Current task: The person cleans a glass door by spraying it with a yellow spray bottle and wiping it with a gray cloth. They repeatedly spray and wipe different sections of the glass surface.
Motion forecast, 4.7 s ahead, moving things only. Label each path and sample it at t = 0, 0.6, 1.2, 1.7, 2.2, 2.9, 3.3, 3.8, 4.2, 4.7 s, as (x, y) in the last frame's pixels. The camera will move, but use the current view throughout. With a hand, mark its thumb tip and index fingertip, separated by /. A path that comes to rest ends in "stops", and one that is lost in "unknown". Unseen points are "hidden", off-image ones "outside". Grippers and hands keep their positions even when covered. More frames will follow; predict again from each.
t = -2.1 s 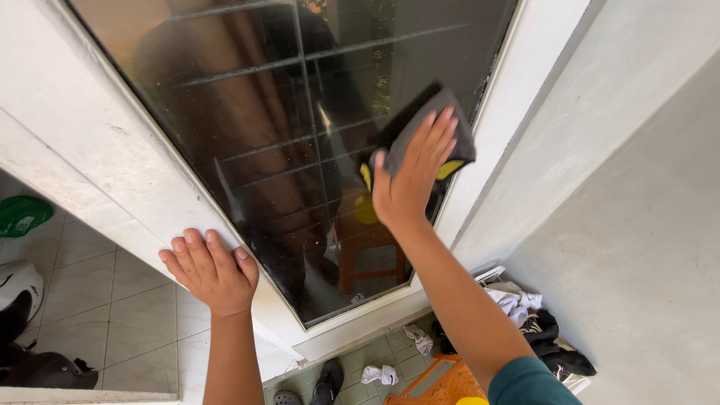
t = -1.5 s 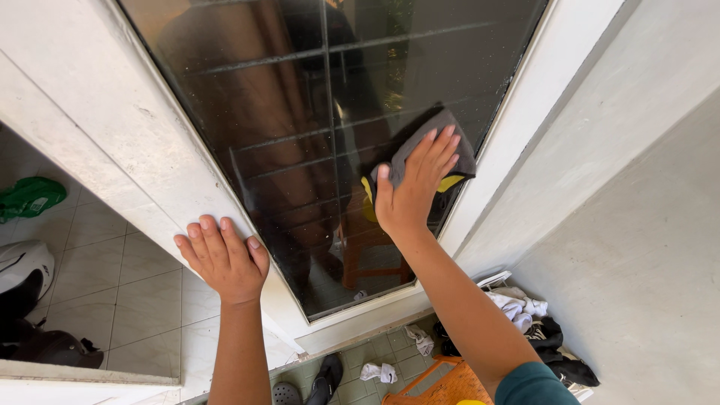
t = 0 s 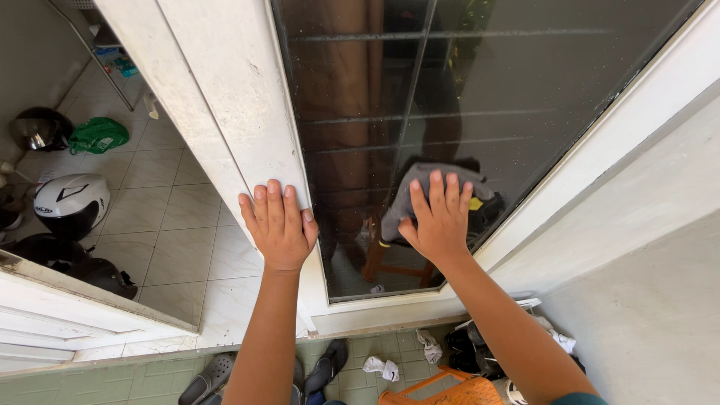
gray cloth with yellow underside: (433, 198) (384, 227) (370, 194) (474, 188) (437, 208) (448, 192) (469, 213) (469, 219) (493, 197) (456, 234)
left hand: (302, 209)/(288, 185) (301, 211)/(288, 187) (302, 211)/(288, 187) (305, 207)/(290, 182) (307, 204)/(291, 179) (306, 202)/(290, 175) (305, 199)/(288, 174) (309, 199)/(291, 173) (310, 195)/(294, 169) (312, 194)/(296, 168)
right hand: (404, 217)/(412, 184) (377, 236)/(361, 219) (357, 204)/(346, 180) (458, 198)/(479, 167) (422, 218)/(426, 191) (431, 202)/(445, 171) (453, 213)/(491, 195) (457, 218)/(496, 204) (481, 191)/(524, 176) (446, 229)/(485, 222)

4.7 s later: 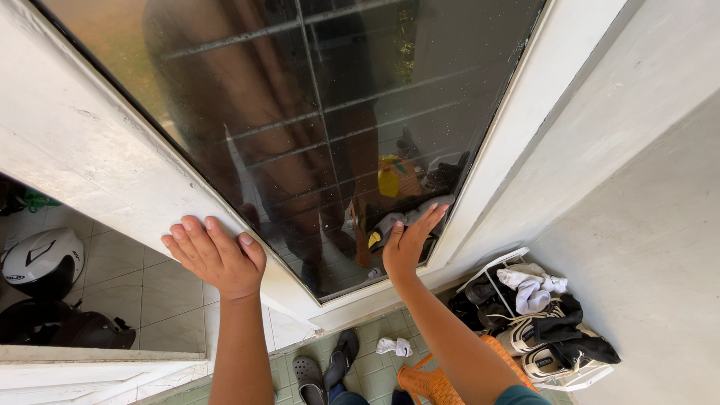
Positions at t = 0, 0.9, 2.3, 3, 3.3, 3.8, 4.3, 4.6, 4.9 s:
gray cloth with yellow underside: (411, 222) (412, 214) (396, 219) (359, 242) (348, 212) (344, 250) (302, 242) (316, 261) (315, 240)
left hand: (239, 234)/(207, 217) (235, 234)/(202, 217) (235, 242)/(204, 223) (233, 246)/(204, 228) (229, 247)/(201, 229) (228, 249)/(201, 231) stops
right hand: (400, 220)/(436, 202) (407, 211)/(440, 194) (380, 228)/(375, 211) (355, 253)/(333, 246) (333, 223)/(319, 207) (348, 263)/(322, 257) (293, 256)/(266, 251) (317, 274)/(289, 272) (309, 250)/(284, 243)

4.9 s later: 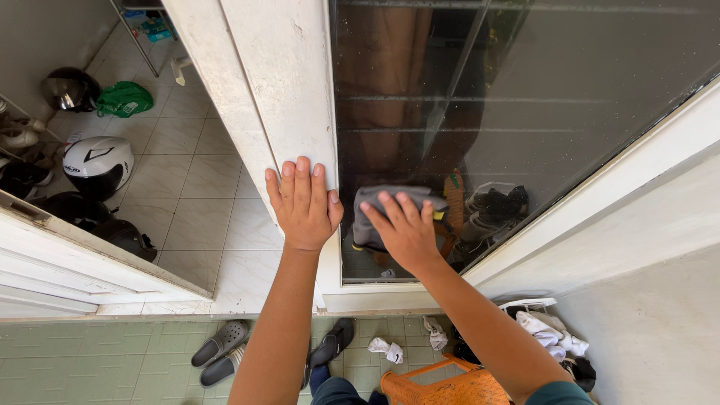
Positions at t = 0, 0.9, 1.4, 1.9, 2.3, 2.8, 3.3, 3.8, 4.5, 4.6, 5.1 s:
gray cloth with yellow underside: (394, 214) (395, 194) (379, 235) (383, 217) (380, 239) (379, 238) (457, 228) (475, 227) (472, 236) (489, 224) (471, 242)
left hand: (328, 190)/(318, 163) (330, 207)/(325, 187) (329, 210)/(324, 192) (332, 209)/(328, 190) (330, 209)/(327, 191) (330, 209)/(323, 188) (332, 209)/(323, 186) (331, 206)/(323, 184) stops
right hand: (383, 221)/(366, 206) (377, 198)/(361, 184) (374, 247)/(352, 236) (368, 223)/(352, 210) (374, 250)/(353, 239) (372, 249)/(350, 237) (438, 233)/(451, 215) (453, 231)/(485, 212) (465, 231)/(506, 229) (481, 219)/(524, 213) (464, 238)/(499, 233)

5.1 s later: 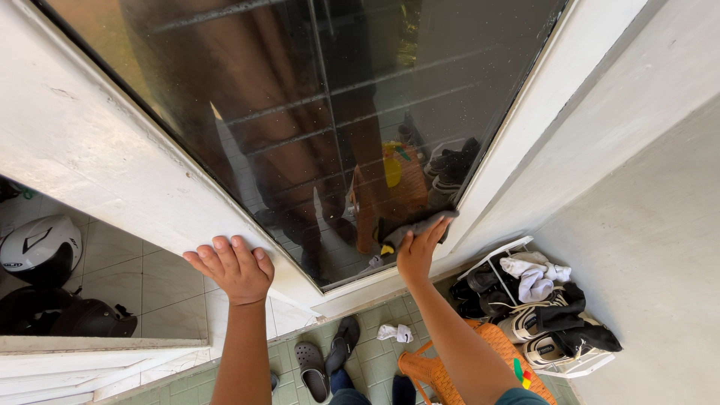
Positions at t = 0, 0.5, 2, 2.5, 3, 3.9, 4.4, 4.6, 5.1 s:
gray cloth with yellow underside: (419, 231) (428, 200) (376, 213) (363, 242) (325, 243) (317, 269) (345, 320) (367, 322) (416, 304)
left hand: (257, 252)/(234, 237) (260, 249)/(238, 234) (253, 255)/(229, 241) (255, 258)/(236, 242) (254, 259)/(237, 243) (246, 307)/(244, 279) (328, 341)/(302, 308) (356, 333)/(348, 301) (406, 302)/(403, 285)
right hand: (411, 229)/(442, 213) (416, 197)/(453, 181) (367, 227)/(349, 220) (381, 244)/(337, 251) (318, 251)/(291, 248) (321, 290)/(298, 276) (344, 308)/(338, 297) (363, 306)/(358, 300) (459, 292)/(449, 285)

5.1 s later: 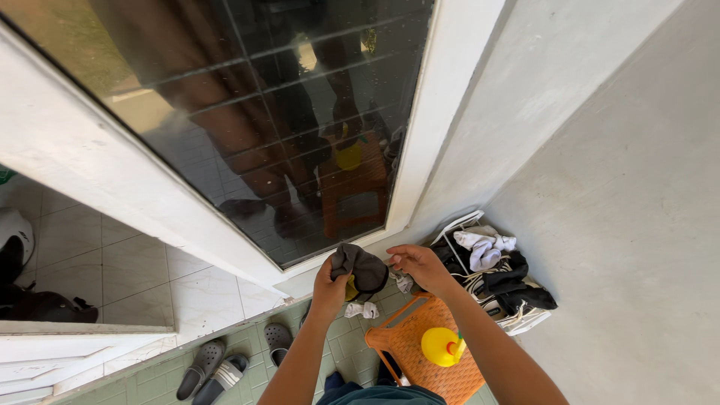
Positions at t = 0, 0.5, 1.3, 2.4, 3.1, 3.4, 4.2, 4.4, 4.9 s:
gray cloth with yellow underside: (359, 271) (366, 266) (382, 186) (330, 215) (363, 201) (329, 209) (329, 209) (341, 198) (342, 207)
left hand: (349, 269)/(348, 254) (365, 268)/(364, 258) (211, 247)/(199, 227) (219, 239)/(201, 218) (213, 231)/(191, 209) (212, 232)/(188, 211) (202, 224)/(178, 201) stops
right hand: (397, 258)/(390, 253) (365, 288)/(369, 242) (371, 185)/(394, 175) (309, 222)/(336, 209) (344, 211)/(367, 196) (313, 225)/(319, 210) (315, 225)/(316, 211) (334, 210)/(327, 200) (326, 222)/(332, 208)

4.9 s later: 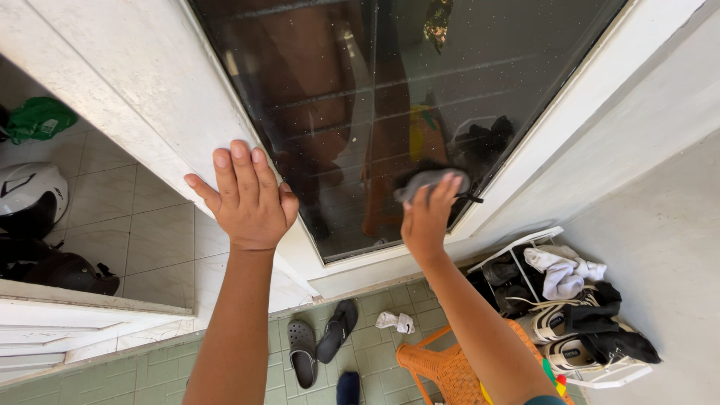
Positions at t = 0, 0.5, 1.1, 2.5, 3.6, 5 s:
gray cloth with yellow underside: (432, 185) (461, 178) (339, 193) (456, 347) (478, 391) (354, 403)
yellow spray bottle: (487, 394) (487, 394) (487, 394) (487, 394) outside hidden
left hand: (272, 182)/(254, 146) (279, 206)/(256, 182) (286, 261)/(271, 234) (454, 355)/(455, 325) (471, 398)/(482, 375) outside/(373, 354)
right hand: (407, 201)/(419, 183) (436, 190)/(457, 171) (335, 216)/(318, 204) (505, 356)/(517, 332) (512, 382)/(533, 363) (396, 372)/(385, 328)

